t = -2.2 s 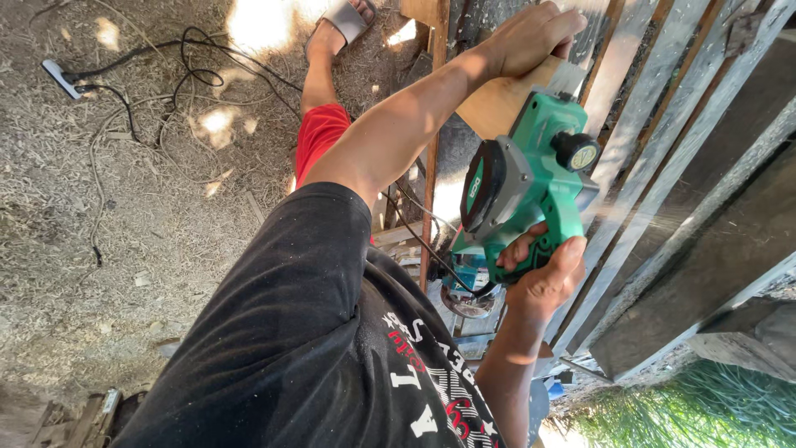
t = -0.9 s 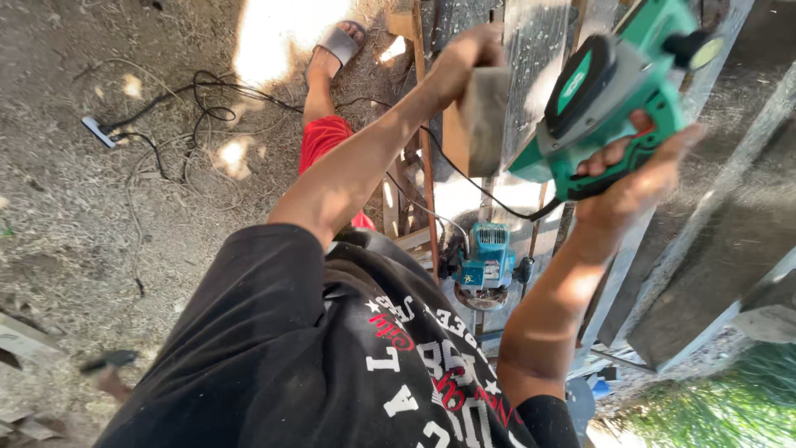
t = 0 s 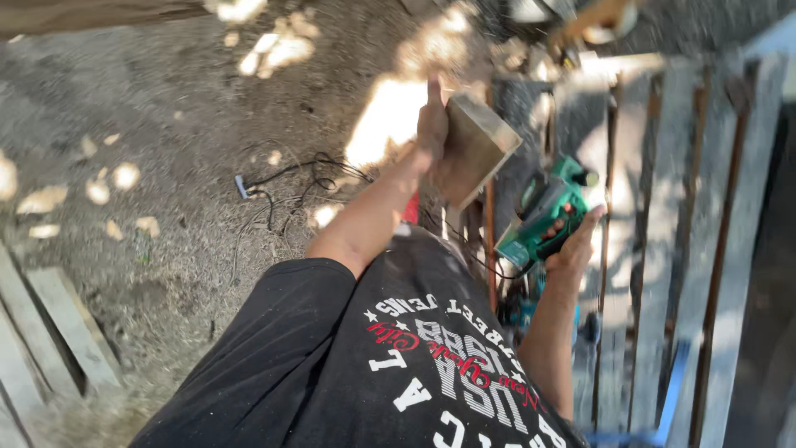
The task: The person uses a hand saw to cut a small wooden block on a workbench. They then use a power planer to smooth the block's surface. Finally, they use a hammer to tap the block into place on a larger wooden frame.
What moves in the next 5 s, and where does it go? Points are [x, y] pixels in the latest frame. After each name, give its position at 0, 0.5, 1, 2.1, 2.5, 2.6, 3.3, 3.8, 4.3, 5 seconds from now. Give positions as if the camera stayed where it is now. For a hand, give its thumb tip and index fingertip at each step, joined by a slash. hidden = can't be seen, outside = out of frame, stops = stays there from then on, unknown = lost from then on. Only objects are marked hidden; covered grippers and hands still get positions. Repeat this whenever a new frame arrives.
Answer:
green electric planer: [547, 214] [583, 232] [549, 187] [584, 87] [641, 60] [651, 105] [594, 194] [571, 210] [531, 199] hidden
small wooden block: [474, 147] [539, 134] [542, 132] [516, 147] [527, 151] [518, 131] [375, 138] [348, 156] outside outside
left hand: [431, 78]/[456, 99] [562, 76]/[556, 107] [573, 66]/[561, 108] [570, 113]/[572, 87] [557, 90]/[550, 117] [535, 71]/[539, 99] [322, 47]/[345, 90] [287, 58]/[318, 104] outside outside
right hand: [603, 210]/[566, 211] [647, 262]/[599, 264] [581, 212]/[553, 220] [631, 90]/[593, 119] [697, 72]/[644, 92] [694, 111]/[656, 126] [636, 186]/[612, 185] [603, 209]/[582, 214] [550, 199]/[551, 218] outside

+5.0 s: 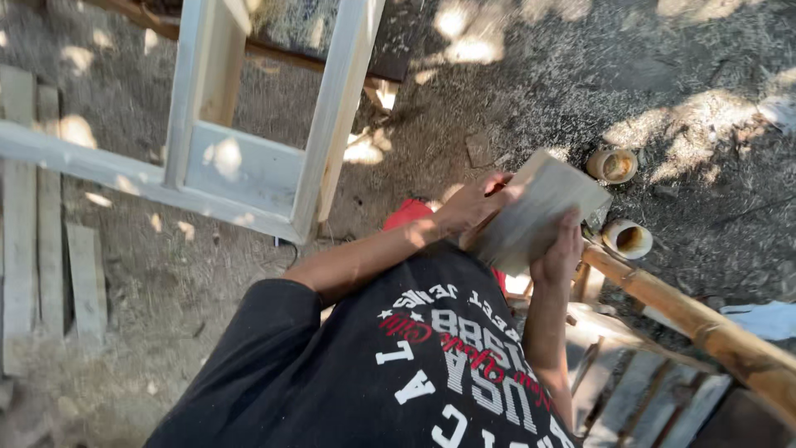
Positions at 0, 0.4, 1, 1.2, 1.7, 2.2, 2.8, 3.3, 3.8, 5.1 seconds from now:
small wooden block: [537, 212] [622, 122] outside outside outside outside outside outside outside outside
left hand: [512, 200]/[507, 189] [581, 155]/[564, 135] outside outside outside outside outside outside outside outside
right hand: [575, 219]/[563, 202] [673, 129]/[638, 119] outside outside outside outside outside outside outside outside

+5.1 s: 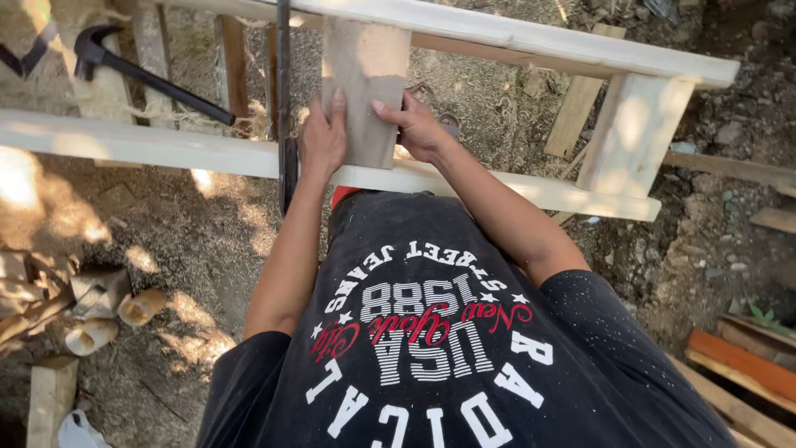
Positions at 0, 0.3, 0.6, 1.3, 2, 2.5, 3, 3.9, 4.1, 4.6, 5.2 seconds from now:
small wooden block: [364, 92] [365, 91] [358, 85] [324, 76] [305, 103] [327, 121] [328, 135] [296, 122] stops
long metal bar clamp: [285, 131] [285, 131] [285, 131] [285, 131] [285, 131] [285, 131] [285, 131] [290, 156] stops
left hand: [339, 97]/[316, 92] [342, 95]/[324, 95] [340, 94]/[324, 96] [253, 78]/[257, 87] [282, 78]/[309, 95] [292, 82]/[307, 89] [295, 79]/[308, 86] [274, 68]/[306, 93] [291, 70]/[312, 90] [297, 93]/[311, 87] [305, 91]/[312, 86]
right hand: [378, 107]/[380, 90] [381, 103]/[376, 90] [377, 98]/[370, 89] [345, 97]/[345, 85] [355, 113]/[357, 105] [392, 222]/[391, 217] [346, 296]/[343, 292] [266, 255]/[330, 263] [276, 242]/[326, 253] [286, 244]/[329, 254] [278, 245]/[283, 232]

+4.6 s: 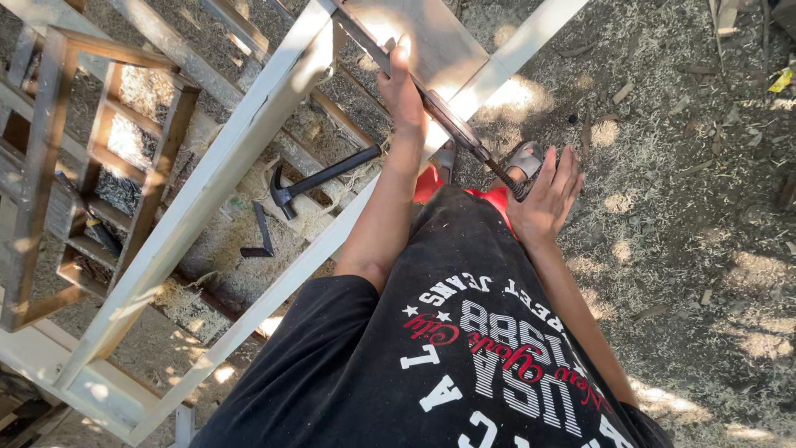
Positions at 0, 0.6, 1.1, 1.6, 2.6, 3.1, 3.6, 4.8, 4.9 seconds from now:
small wooden block: [425, 44] [425, 44] [425, 44] [425, 44] [425, 44] [425, 44] [425, 44] [415, 58] [419, 55]
left hand: [401, 47]/[402, 45] [404, 42]/[402, 45] [406, 44]/[398, 47] [404, 43]/[401, 50] [490, 158]/[503, 147] [484, 162]/[475, 160] [493, 157]/[483, 159] [344, 36]/[368, 19] [341, 42]/[367, 23]
right hand: [505, 185]/[554, 148] [500, 193]/[491, 185] [522, 188]/[494, 200] [505, 210]/[536, 190] [509, 199]/[504, 204] [510, 198]/[504, 215] [504, 200]/[501, 200] [492, 214]/[493, 213] [490, 214]/[502, 215]

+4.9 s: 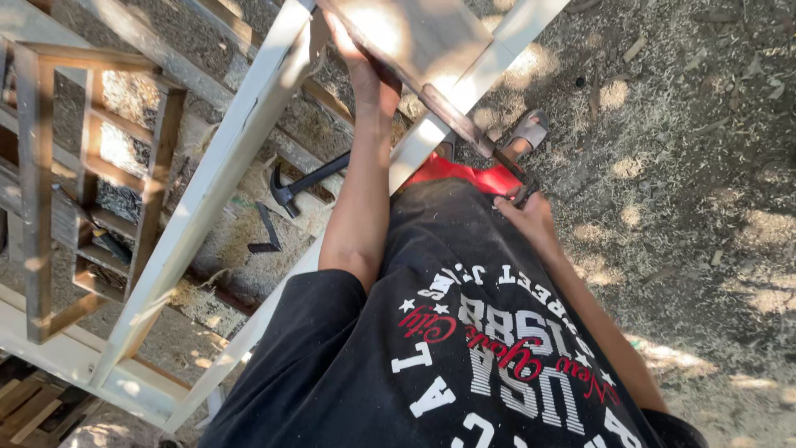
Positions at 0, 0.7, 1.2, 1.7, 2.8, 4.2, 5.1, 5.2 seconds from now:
small wooden block: [417, 41] [407, 45] [411, 39] [403, 36] [407, 22] [412, 19] [405, 29] [412, 33]
long metal bar clamp: [444, 108] [438, 110] [437, 106] [435, 102] [463, 65] [464, 74] [457, 85] [466, 84]
left hand: [331, 35]/[358, 8] [334, 44]/[358, 24] [342, 35]/[373, 20] [348, 33]/[377, 27] [362, 31]/[377, 22] outside [362, 4]/[380, 3] [363, 9]/[377, 1]
right hand: [499, 202]/[511, 202] [518, 157]/[522, 159] [447, 140]/[466, 135] [450, 141]/[472, 151] [483, 108]/[493, 113] [497, 145]/[526, 103] [564, 179]/[599, 184] [555, 187]/[580, 207]

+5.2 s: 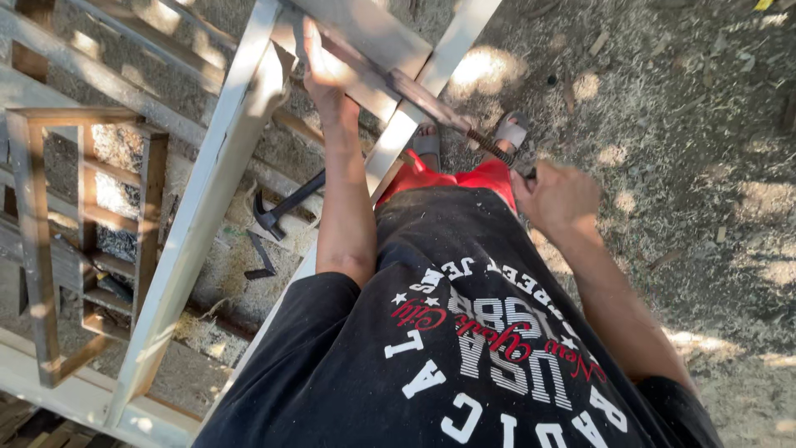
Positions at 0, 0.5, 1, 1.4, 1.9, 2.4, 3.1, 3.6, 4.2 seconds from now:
small wooden block: [358, 52] [359, 52] [360, 47] [358, 51] [376, 48] [386, 50] [395, 36] [392, 64] [387, 57]
long metal bar clamp: [413, 92] [406, 95] [413, 90] [414, 90] [423, 89] [418, 87] [427, 73] [418, 81] [416, 79]
left hand: [308, 37]/[324, 28] [307, 40]/[315, 22] [315, 38]/[324, 15] [318, 33]/[322, 13] [330, 29]/[322, 19] [325, 26]/[325, 22] [341, 17]/[344, 12] [331, 42]/[332, 30] [318, 46]/[331, 30]
right hand: [511, 177]/[539, 194] [496, 187]/[496, 209] [502, 165]/[517, 157] [503, 163]/[514, 159] [508, 160]/[517, 160] [515, 141]/[528, 165] [504, 118]/[525, 131] [436, 108]/[451, 91] [436, 107]/[445, 80]

